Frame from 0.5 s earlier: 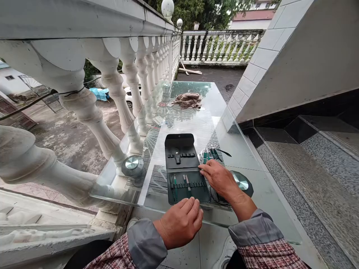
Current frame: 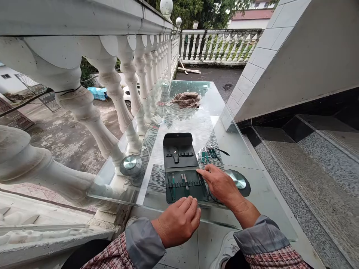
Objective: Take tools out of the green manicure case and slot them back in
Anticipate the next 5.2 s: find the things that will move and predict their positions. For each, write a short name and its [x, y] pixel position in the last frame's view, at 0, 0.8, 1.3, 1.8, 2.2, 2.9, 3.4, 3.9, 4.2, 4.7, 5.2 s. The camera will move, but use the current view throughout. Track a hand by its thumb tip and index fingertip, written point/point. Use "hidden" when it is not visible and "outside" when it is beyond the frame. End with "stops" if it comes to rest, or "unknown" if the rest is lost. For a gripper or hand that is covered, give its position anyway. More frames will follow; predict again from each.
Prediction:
slim green manicure tool: hidden [215, 185] [216, 180] [212, 170] [200, 167] [199, 170] [198, 173] [200, 177] [201, 183] stops
right hand: [206, 175]/[197, 171] [215, 187]/[220, 191] [221, 184]/[223, 190] [209, 173]/[211, 160] [199, 169]/[199, 157] [197, 166]/[195, 158] [197, 164]/[194, 162] [199, 168]/[196, 170] [198, 172]/[195, 172] [219, 165]/[216, 164] [221, 187]/[224, 190]

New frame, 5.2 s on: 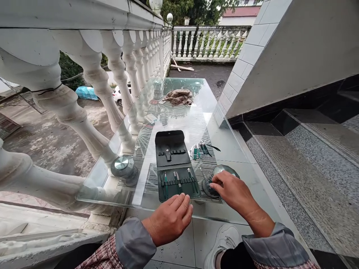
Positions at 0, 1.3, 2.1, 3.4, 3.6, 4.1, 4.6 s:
slim green manicure tool: [210, 184] [194, 171] [189, 170] [186, 171] [187, 172] [189, 177] [189, 181]
right hand: [212, 183]/[215, 186] [194, 164]/[197, 168] [187, 163]/[188, 167] [191, 162]/[187, 161] [190, 162]/[184, 162] [193, 167]/[187, 169] [192, 169]/[186, 171]

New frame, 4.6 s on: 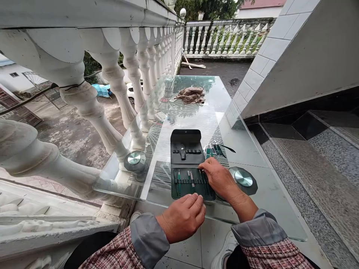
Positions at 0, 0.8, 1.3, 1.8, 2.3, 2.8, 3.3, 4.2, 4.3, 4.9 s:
slim green manicure tool: hidden hidden [225, 183] [229, 176] [205, 171] [203, 169] [202, 177] [203, 181] stops
left hand: [201, 215]/[205, 208] [202, 216]/[208, 207] [202, 216]/[207, 207] [202, 216]/[207, 208] [202, 216]/[206, 208] [202, 217]/[205, 208] [202, 216]/[205, 208] [203, 215]/[206, 208] [203, 215]/[207, 208] [220, 221]/[207, 209]
right hand: [205, 168]/[198, 170] [226, 186]/[229, 190] [231, 183]/[232, 189] [227, 174]/[228, 173] [205, 164]/[208, 166] [200, 164]/[198, 157] [199, 169]/[194, 168] [220, 165]/[213, 160] [227, 167]/[224, 164] [229, 185]/[231, 188]

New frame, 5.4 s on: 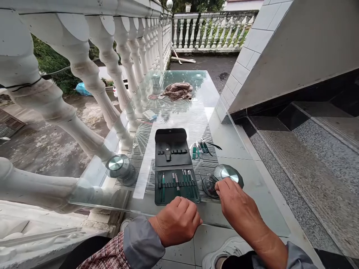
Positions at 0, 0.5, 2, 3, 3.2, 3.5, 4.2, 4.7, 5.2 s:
slim green manicure tool: [216, 186] [210, 186] [174, 175] [172, 181] [171, 185] stops
slim green manicure tool: hidden hidden hidden hidden hidden hidden hidden [211, 181] [186, 176]
left hand: [203, 222]/[192, 215] [199, 223]/[192, 214] [191, 226]/[191, 214] stops
right hand: [223, 191]/[218, 195] [219, 191]/[213, 194] [172, 167]/[174, 161] [170, 172]/[167, 173] [170, 173]/[168, 177] [172, 172]/[167, 173] [217, 183]/[218, 186] [213, 181]/[216, 187] [187, 169]/[190, 169]

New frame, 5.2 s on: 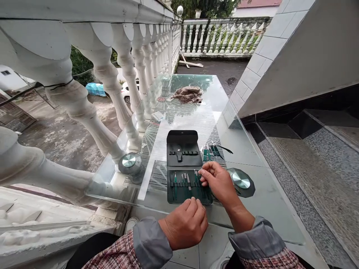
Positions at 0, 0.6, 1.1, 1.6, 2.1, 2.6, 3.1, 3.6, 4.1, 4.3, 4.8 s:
slim green manicure tool: [200, 176] [194, 176] [193, 171] [190, 170] [188, 174] [189, 182] [192, 182] stops
slim green manicure tool: hidden hidden hidden hidden hidden hidden hidden hidden [219, 181] [210, 172] [202, 171]
left hand: [205, 222]/[206, 209] [203, 223]/[205, 211] [204, 224]/[205, 211] [204, 222]/[205, 211] [204, 222]/[204, 210] [204, 224]/[204, 211] [204, 221]/[211, 206] [204, 217]/[210, 203] [207, 222]/[211, 210] stops
right hand: [200, 169]/[203, 170] [193, 168]/[194, 167] [193, 165]/[191, 161] [191, 167]/[187, 160] [193, 172]/[185, 166] [195, 174]/[188, 170] [237, 176]/[236, 176] [215, 183]/[219, 187] [222, 179]/[222, 185] [213, 176]/[215, 180] [203, 172]/[201, 174]

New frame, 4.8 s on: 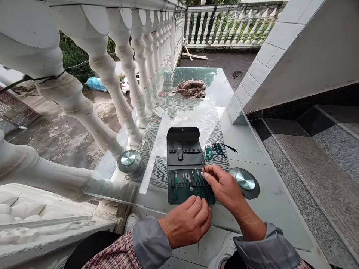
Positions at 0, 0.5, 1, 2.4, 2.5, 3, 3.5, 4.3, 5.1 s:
slim green manicure tool: [204, 171] [199, 176] [199, 179] [195, 171] [195, 171] [195, 180] [197, 187] stops
slim green manicure tool: hidden hidden hidden hidden hidden hidden hidden [227, 182] [215, 176]
left hand: [207, 223]/[212, 212] [205, 218]/[211, 205] [205, 219]/[211, 207] [205, 222]/[212, 209] [205, 221]/[212, 209] [205, 221]/[212, 209] [204, 222]/[211, 209] [211, 248]/[217, 233] [209, 238]/[214, 225]
right hand: [205, 173]/[203, 174] [202, 177]/[198, 177] [202, 179]/[198, 179] [195, 166]/[193, 160] [195, 166]/[193, 160] [193, 168]/[190, 170] [207, 171]/[203, 172] [230, 181]/[231, 186] [215, 178]/[210, 174]

